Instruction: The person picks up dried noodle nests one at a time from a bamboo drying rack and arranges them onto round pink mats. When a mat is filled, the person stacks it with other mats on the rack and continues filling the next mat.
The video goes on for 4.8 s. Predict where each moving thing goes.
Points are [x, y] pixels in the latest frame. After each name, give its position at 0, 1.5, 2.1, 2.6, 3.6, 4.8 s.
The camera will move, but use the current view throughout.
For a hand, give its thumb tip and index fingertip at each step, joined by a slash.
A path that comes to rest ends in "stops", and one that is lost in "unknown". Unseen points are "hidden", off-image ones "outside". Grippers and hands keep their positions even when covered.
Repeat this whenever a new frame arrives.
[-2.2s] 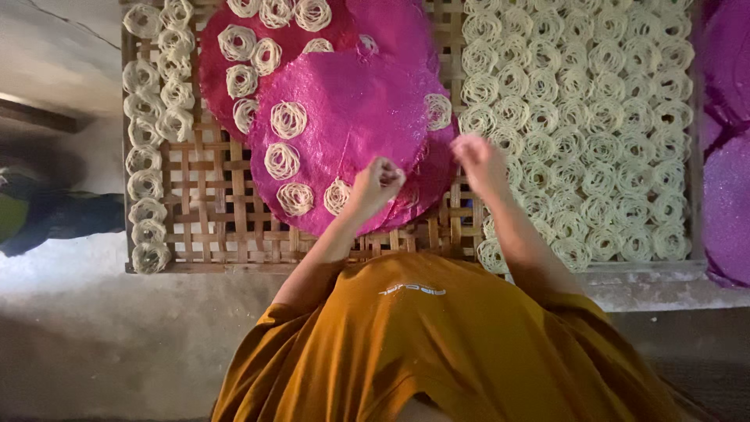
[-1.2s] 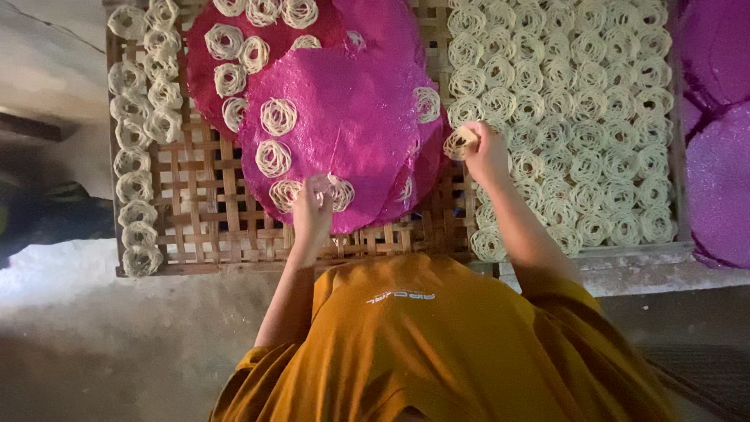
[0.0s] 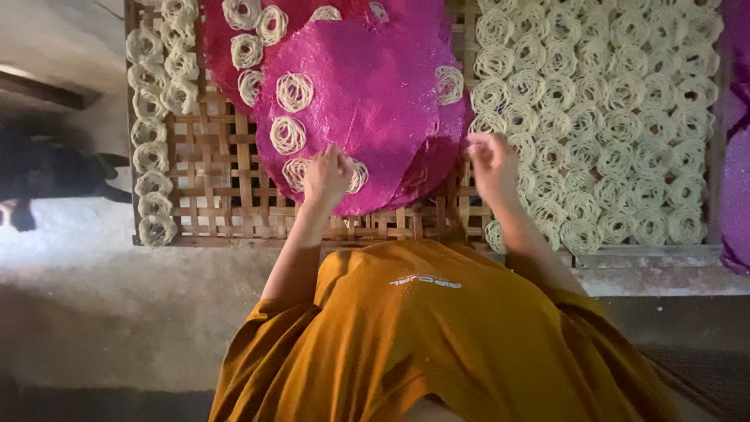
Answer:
dried noodle nest: [350, 176] [484, 159] stops
dried noodle nest: [298, 175] [308, 170] [315, 173] [440, 192] [487, 158] hidden
dried noodle nest: [287, 135] [287, 135] [287, 135] [287, 135] [293, 134] [466, 192]
left hand: [348, 164]/[337, 159] [303, 171]/[287, 151] [309, 172]/[311, 176] [421, 222]/[417, 197] [282, 131]/[270, 114] [440, 213]/[448, 195]
right hand: [473, 142]/[469, 138] [485, 157]/[497, 138] [410, 190]/[405, 182] [447, 198]/[446, 192] [463, 182]/[473, 161] [472, 192]/[465, 180]

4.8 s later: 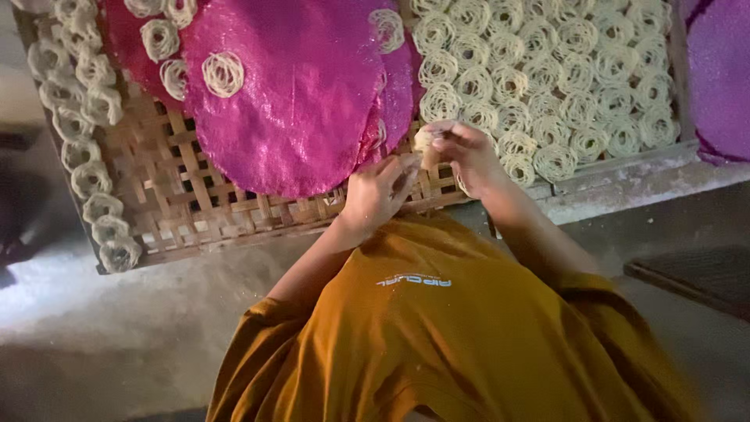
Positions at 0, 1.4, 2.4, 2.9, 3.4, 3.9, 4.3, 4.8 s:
dried noodle nest: [429, 144] [443, 174] [444, 173] [444, 172] [444, 173] [444, 173] [444, 174] [442, 183]
left hand: [411, 174]/[415, 153] [424, 165]/[421, 153] [424, 194]/[425, 185] [426, 191]/[422, 182] [426, 194]/[424, 186] [427, 199]/[428, 184] [429, 201]/[433, 186] [260, 133]/[223, 127]
right hand: [440, 145]/[430, 134] [457, 178]/[458, 162] [454, 193]/[455, 181] [445, 196]/[451, 186] [449, 196]/[453, 181] [447, 198]/[449, 187] [452, 199]/[455, 184] [391, 79]/[393, 67]

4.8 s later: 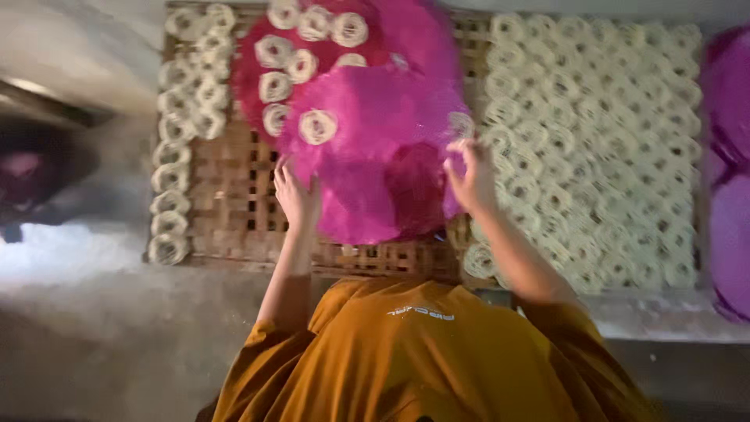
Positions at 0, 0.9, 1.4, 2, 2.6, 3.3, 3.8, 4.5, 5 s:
round pink mat: [366, 152] [335, 138] [307, 135] [271, 181] [205, 154] stops
round pink mat: [455, 164] [455, 164] [455, 164] [397, 128] [393, 121] [422, 81] [344, 117] [318, 194] [318, 194]
round red mat: [307, 61] [307, 61] [307, 61] [307, 61] [307, 61] [307, 61] [307, 61] [328, 67] [330, 72]
left hand: [316, 171]/[287, 158] [268, 132]/[268, 120] [253, 143]/[255, 136] [227, 220]/[224, 217] [229, 239]/[206, 232] [282, 195]/[274, 174] [302, 153]/[307, 145] [273, 102]/[259, 85] [274, 79]/[267, 67]
right hand: [446, 159]/[450, 150] [423, 84]/[437, 62] [439, 97]/[453, 81] [469, 113]/[483, 91] [452, 105]/[483, 84] [490, 19]/[482, 26] [470, 54]/[452, 42] [405, 65]/[413, 60] [399, 62]/[403, 58]

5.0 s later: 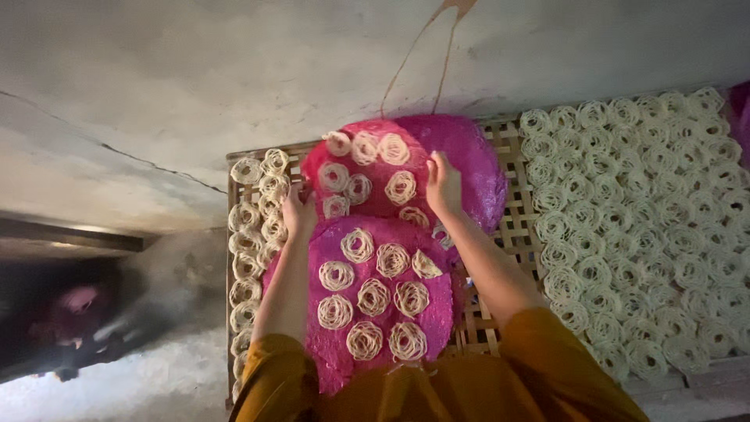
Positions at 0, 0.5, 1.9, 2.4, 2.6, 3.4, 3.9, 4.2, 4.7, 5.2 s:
round red mat: [370, 178] [425, 182] [443, 178] [423, 179] [420, 180] [402, 158] [282, 286] stops
round pink mat: hidden [338, 192] [338, 192] [338, 192] [338, 192] [338, 192] [338, 192] [357, 191] [353, 179] [337, 217]
left hand: [316, 189]/[308, 180] [357, 178]/[337, 162] [393, 196]/[389, 184] [367, 181]/[346, 170] [362, 176]/[353, 173] [303, 149]/[294, 127] [273, 277]/[272, 266] [311, 205]/[304, 193] [310, 175]/[310, 173] [267, 182]/[273, 186]
right hand: [430, 157]/[432, 152] [485, 170]/[508, 158] [495, 161]/[507, 152] [484, 171]/[498, 165] [475, 167]/[501, 151] [502, 121]/[510, 130] [470, 221]/[474, 217] [453, 179]/[462, 171] [425, 152]/[428, 153] [471, 177]/[478, 178]

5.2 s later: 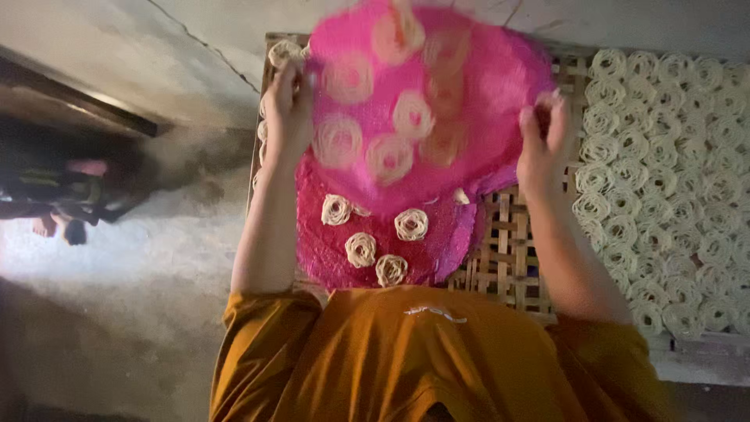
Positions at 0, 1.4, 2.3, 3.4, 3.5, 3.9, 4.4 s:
round pink mat: [404, 100] [392, 210] stops
stack of round pink mats: [516, 94] [516, 94] [516, 94] [478, 102] [477, 105] [471, 111] [464, 102]
dried noodle nest: [396, 35] [433, 167] [540, 169] [576, 66] stops
left hand: [306, 76]/[311, 82] [434, 160]/[433, 154] [395, 118]/[378, 94] [387, 116]/[365, 100] [388, 105]/[362, 94] [388, 120]/[378, 92] [382, 96]/[383, 99]
right hand: [526, 110]/[532, 114] [444, 174]/[448, 173] [535, 172]/[534, 165] [517, 129]/[542, 115] [513, 134]/[538, 122] [521, 123]/[537, 125] [519, 98]/[519, 107]

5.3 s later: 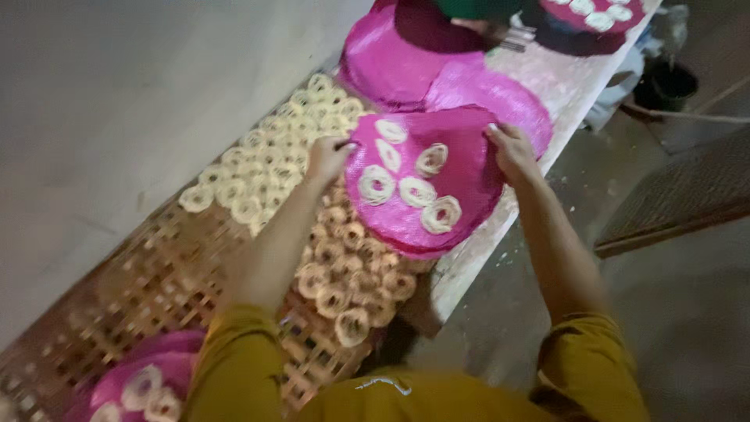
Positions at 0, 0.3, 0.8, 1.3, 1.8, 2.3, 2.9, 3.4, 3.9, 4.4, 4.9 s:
round pink mat: [146, 384] [146, 384] [146, 384] [146, 384] [193, 416] [220, 359] stops
stack of round pink mats: [424, 178] [497, 113] [497, 113] hidden hidden hidden hidden hidden hidden hidden hidden
dried noodle nest: [142, 386] [142, 386] [142, 386] [142, 386] [165, 371] [184, 287] [240, 206] [239, 206] [244, 201] stops
dried noodle nest: outside outside outside outside outside outside outside [172, 339] [249, 231] [267, 216] [267, 216]
dried noodle nest: [163, 406] [163, 406] [163, 406] [163, 406] [163, 406] [163, 406] [163, 406] [163, 406] [211, 327] [215, 314] [244, 275]
left hand: [355, 147]/[355, 142] [409, 90]/[385, 82] [190, 328]/[180, 323] outside [210, 361]/[184, 359] [213, 267]/[206, 270] [182, 360]/[158, 360] [200, 331]/[194, 329] [245, 316]/[222, 298] [253, 307]/[249, 305] [254, 294]/[247, 293]
right hand: [487, 121]/[480, 116] [594, 77]/[625, 74] [400, 187]/[396, 181] [250, 338]/[244, 321] [232, 326]/[233, 322] [246, 256]/[252, 253] [249, 199]/[245, 189] [237, 219]/[242, 202] [261, 222]/[256, 219] [256, 247]/[260, 229] [280, 271]/[281, 263]

